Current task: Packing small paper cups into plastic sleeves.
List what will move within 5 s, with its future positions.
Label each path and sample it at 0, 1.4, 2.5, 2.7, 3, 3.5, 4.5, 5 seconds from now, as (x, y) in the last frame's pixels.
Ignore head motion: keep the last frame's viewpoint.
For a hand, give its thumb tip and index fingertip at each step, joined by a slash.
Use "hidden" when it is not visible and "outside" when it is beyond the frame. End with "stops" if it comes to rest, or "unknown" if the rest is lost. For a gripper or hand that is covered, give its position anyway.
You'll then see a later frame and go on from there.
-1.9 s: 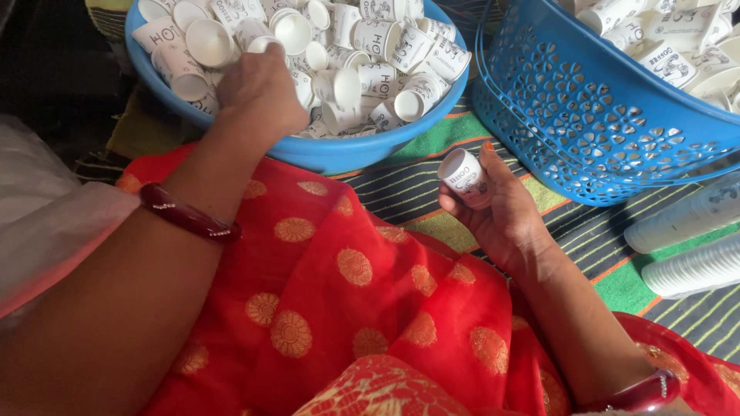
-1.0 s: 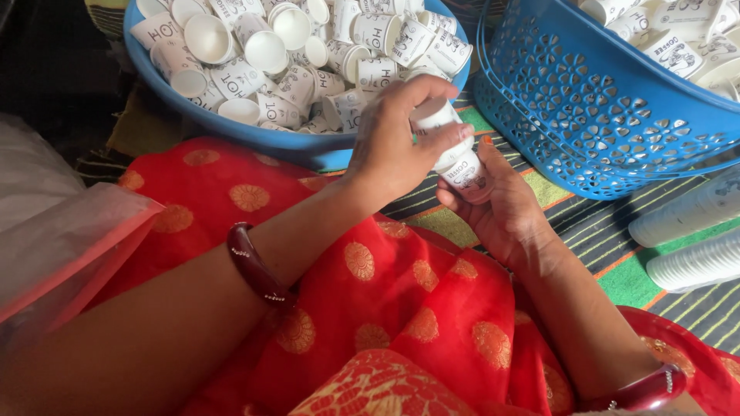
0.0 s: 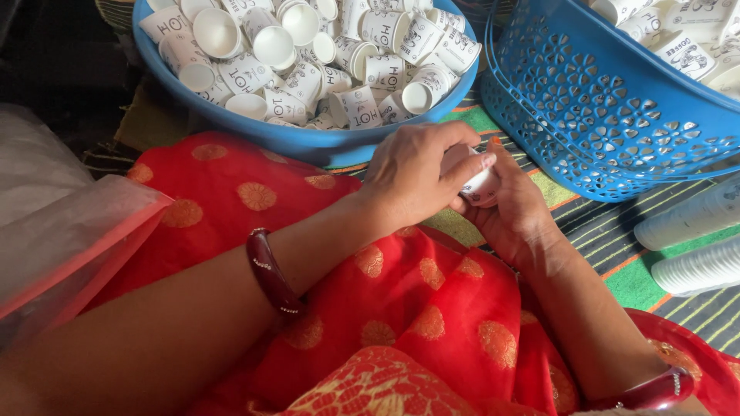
stack of white paper cups: (480, 187) (465, 177) (464, 178) (474, 185) (478, 183) (483, 186) (468, 173) (466, 176)
small white paper cup: hidden hidden (448, 101) (459, 137) (459, 140) (472, 168) hidden hidden
left hand: (490, 157)/(475, 142) (288, 112)/(265, 86) (464, 125)/(430, 109) (476, 160)/(446, 110) (483, 156)/(451, 105) (489, 164)/(459, 148) (319, 16)/(316, 2) unknown

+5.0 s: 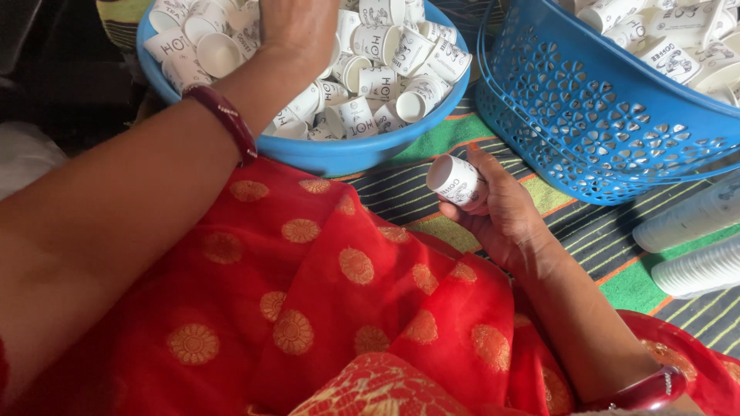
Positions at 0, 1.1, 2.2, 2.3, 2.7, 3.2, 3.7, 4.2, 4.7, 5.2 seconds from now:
stack of white paper cups: (458, 184) (465, 175) (451, 173) (451, 171) (447, 173) (446, 174) (446, 176) (450, 173) (474, 167) (476, 173)
small white paper cup: hidden hidden hidden hidden hidden hidden hidden (419, 111) (441, 129) (462, 154)
right hand: (473, 148)/(451, 161) (484, 142)/(454, 147) (474, 142)/(448, 151) (473, 142)/(447, 151) (471, 142)/(444, 154) (469, 143)/(443, 156) (469, 143)/(442, 157) (472, 144)/(444, 153) (501, 135)/(469, 143) (507, 136)/(460, 143)

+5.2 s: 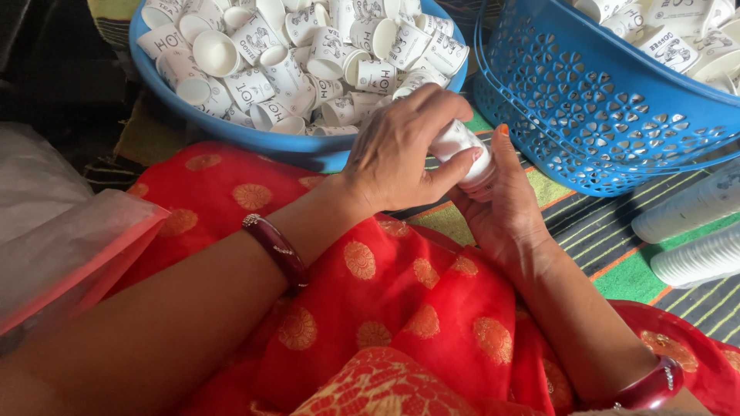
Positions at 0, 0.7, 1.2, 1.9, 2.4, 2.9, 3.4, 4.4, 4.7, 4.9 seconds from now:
stack of white paper cups: (473, 165) (457, 154) (456, 153) (455, 155) (453, 160) (457, 158) (463, 166) (450, 156) stops
small white paper cup: hidden hidden hidden hidden hidden (425, 102) (442, 139) hidden hidden hidden
left hand: (477, 151)/(464, 117) (376, 55)/(367, 47) (355, 50)/(360, 35) (346, 35)/(352, 30) (345, 47)/(333, 22) (419, 118)/(399, 87) (431, 170)/(424, 104) (325, 73)/(324, 68) stops
right hand: (505, 127)/(456, 135) (487, 127)/(460, 137) (487, 126)/(457, 136) (485, 126)/(456, 138) (483, 131)/(455, 141) (488, 130)/(461, 139) (489, 137)/(461, 141) (482, 129)/(456, 139) stops

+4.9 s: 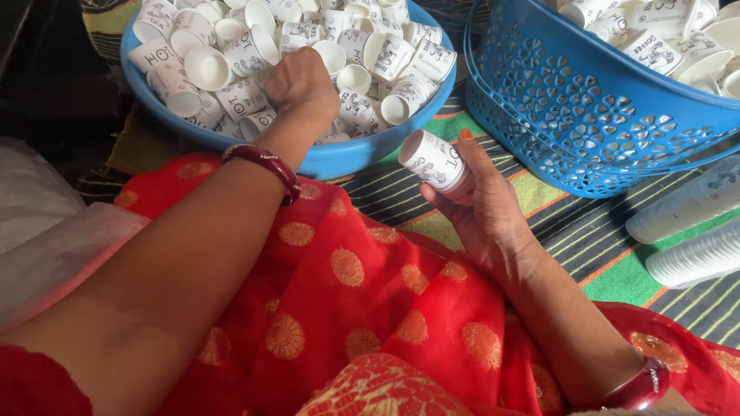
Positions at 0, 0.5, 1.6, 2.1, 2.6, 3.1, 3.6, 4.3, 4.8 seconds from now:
small white paper cup: hidden hidden hidden hidden hidden hidden (332, 64) (371, 52) (416, 125)
left hand: (315, 85)/(312, 78) (322, 91)/(304, 73) (326, 98)/(311, 50) (321, 87)/(313, 61) (327, 101)/(295, 41) (327, 82)/(312, 33) (339, 76)/(320, 33) (389, 48)/(375, 4) (434, 99)/(394, 98)

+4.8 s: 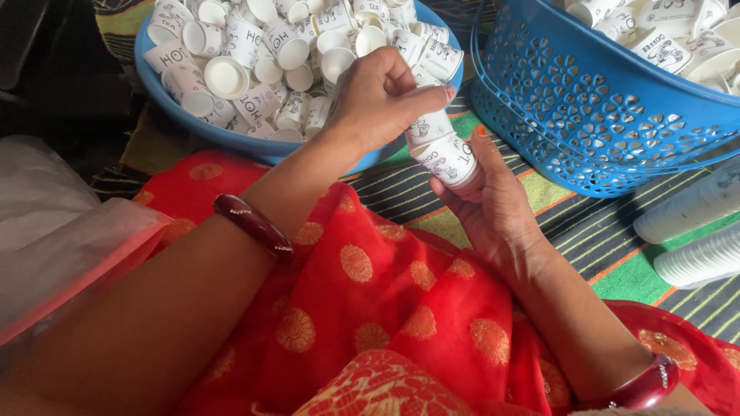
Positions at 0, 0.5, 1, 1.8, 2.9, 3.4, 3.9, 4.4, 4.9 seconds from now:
stack of white paper cups: (449, 161) (447, 165) (428, 161) (426, 162) (426, 163) (426, 163) (436, 157) (445, 152) (450, 162)
small white paper cup: hidden hidden hidden hidden hidden hidden (383, 88) (407, 127) (435, 135)
left hand: (445, 95)/(404, 94) (448, 120)/(416, 101) (431, 87)/(388, 90) (349, 90)/(334, 84) (325, 80)/(328, 70) (357, 63)/(332, 58) (360, 99)/(377, 51) (386, 123)/(417, 113) (417, 134)/(440, 97)
right hand: (482, 131)/(453, 141) (482, 133)/(453, 143) (465, 135)/(434, 143) (460, 135)/(431, 146) (460, 136)/(427, 148) (461, 136)/(428, 148) (472, 134)/(442, 145) (480, 134)/(454, 141) (480, 135)/(449, 141)

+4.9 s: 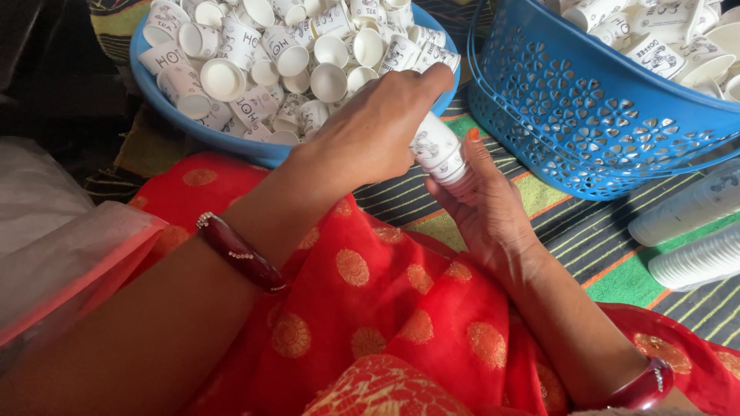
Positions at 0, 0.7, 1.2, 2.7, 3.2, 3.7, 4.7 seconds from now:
stack of white paper cups: (445, 164) (438, 157) (437, 159) (447, 160) (449, 151) (452, 151) (461, 148)
small white paper cup: hidden hidden hidden hidden (405, 121) (412, 128) (451, 131)
left hand: (412, 136)/(436, 99) (320, 106)/(325, 80) (330, 119)/(325, 109) (450, 114)/(401, 76) (428, 67)/(394, 54) (421, 89)/(398, 77) (422, 99)/(397, 79)
right hand: (475, 137)/(444, 143) (474, 137)/(447, 146) (472, 139)/(446, 147) (480, 137)/(452, 144) (489, 131)/(460, 137) (490, 132)/(462, 138) (488, 131)/(467, 134)

